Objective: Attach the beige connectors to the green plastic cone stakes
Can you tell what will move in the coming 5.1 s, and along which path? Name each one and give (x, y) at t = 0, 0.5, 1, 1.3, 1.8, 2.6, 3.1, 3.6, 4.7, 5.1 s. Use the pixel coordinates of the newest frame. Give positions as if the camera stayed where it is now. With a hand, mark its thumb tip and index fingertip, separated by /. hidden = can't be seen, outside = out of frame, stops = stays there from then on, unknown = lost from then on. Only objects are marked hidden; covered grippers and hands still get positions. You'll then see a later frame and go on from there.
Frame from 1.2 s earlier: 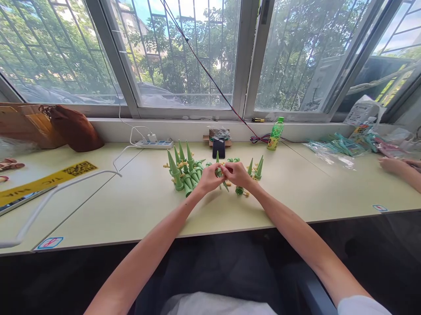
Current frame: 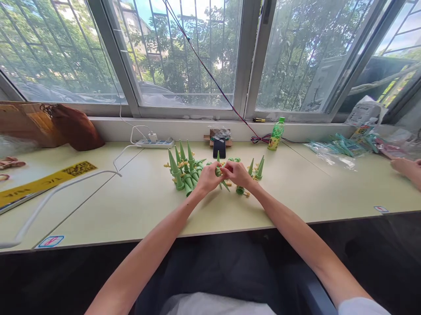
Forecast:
left hand: (227, 173)/(223, 170) (228, 175)/(223, 171) (227, 175)/(223, 172) (227, 174)/(223, 173) (223, 166)/(217, 167) (217, 156)/(214, 160) (216, 157)/(217, 162) (222, 160)/(222, 164) (225, 164)/(224, 167) (225, 166)/(225, 169)
right hand: (220, 168)/(225, 173) (220, 168)/(228, 174) (220, 169)/(228, 175) (220, 168)/(228, 174) (223, 166)/(223, 169) (221, 167)/(219, 166) (235, 154)/(235, 157) (242, 151)/(241, 154) (244, 156)/(244, 161) (245, 157)/(244, 160)

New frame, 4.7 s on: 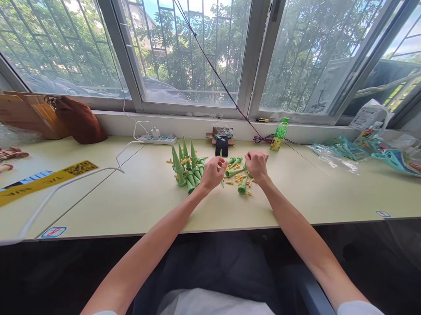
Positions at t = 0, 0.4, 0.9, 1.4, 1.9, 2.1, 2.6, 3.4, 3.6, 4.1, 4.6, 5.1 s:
left hand: (228, 162)/(226, 165) (228, 164)/(227, 167) (228, 170)/(228, 171) (229, 176)/(230, 174) (230, 178)/(232, 171) (229, 180)/(233, 174) (229, 175)/(231, 176) (230, 179)/(234, 172) (230, 180)/(233, 173) (229, 179)/(231, 172) stops
right hand: (246, 156)/(246, 160) (247, 156)/(246, 160) (246, 156)/(246, 161) (249, 153)/(248, 151) (243, 155)/(240, 155) (242, 155)/(240, 155) (241, 156)/(239, 156) (233, 170)/(233, 172) (234, 173)/(233, 174) (235, 178)/(230, 176) stops

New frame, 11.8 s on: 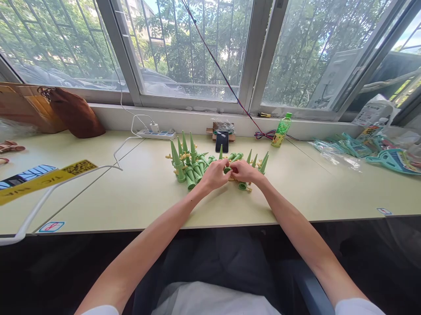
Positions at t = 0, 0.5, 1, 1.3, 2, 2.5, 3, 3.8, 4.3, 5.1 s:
green plastic cone stake: (226, 169) (226, 169) (226, 170) (226, 170) (226, 159) (227, 156) (226, 156) (217, 150) (220, 151) (222, 158)
left hand: (231, 171)/(230, 169) (231, 172)/(230, 170) (231, 172)/(229, 170) (230, 172)/(229, 170) (228, 168)/(225, 166) (228, 166)/(225, 163) (228, 167)/(227, 161) (223, 154)/(220, 161) (225, 154)/(222, 162) (227, 158)/(224, 161)
right hand: (234, 174)/(237, 174) (234, 174)/(236, 174) (234, 174)/(236, 174) (234, 174)/(236, 175) (231, 169)/(230, 170) (226, 160)/(229, 165) (226, 161)/(229, 166) (232, 156)/(232, 158) (233, 170)/(229, 169) (234, 173)/(229, 172)

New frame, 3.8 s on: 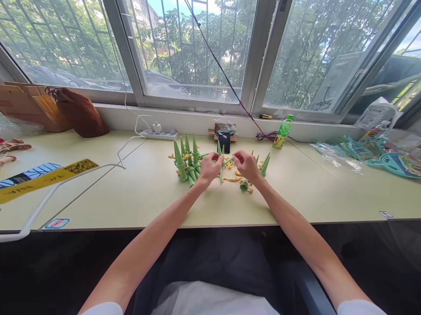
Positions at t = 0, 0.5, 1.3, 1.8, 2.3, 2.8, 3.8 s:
green plastic cone stake: (219, 151) (222, 151) (224, 158) (225, 163) (223, 161) (220, 158) (217, 159)
right hand: (234, 157)/(233, 159) (235, 171)/(231, 169) (235, 173)/(230, 173) (235, 167)/(229, 170) (232, 161)/(227, 160) stops

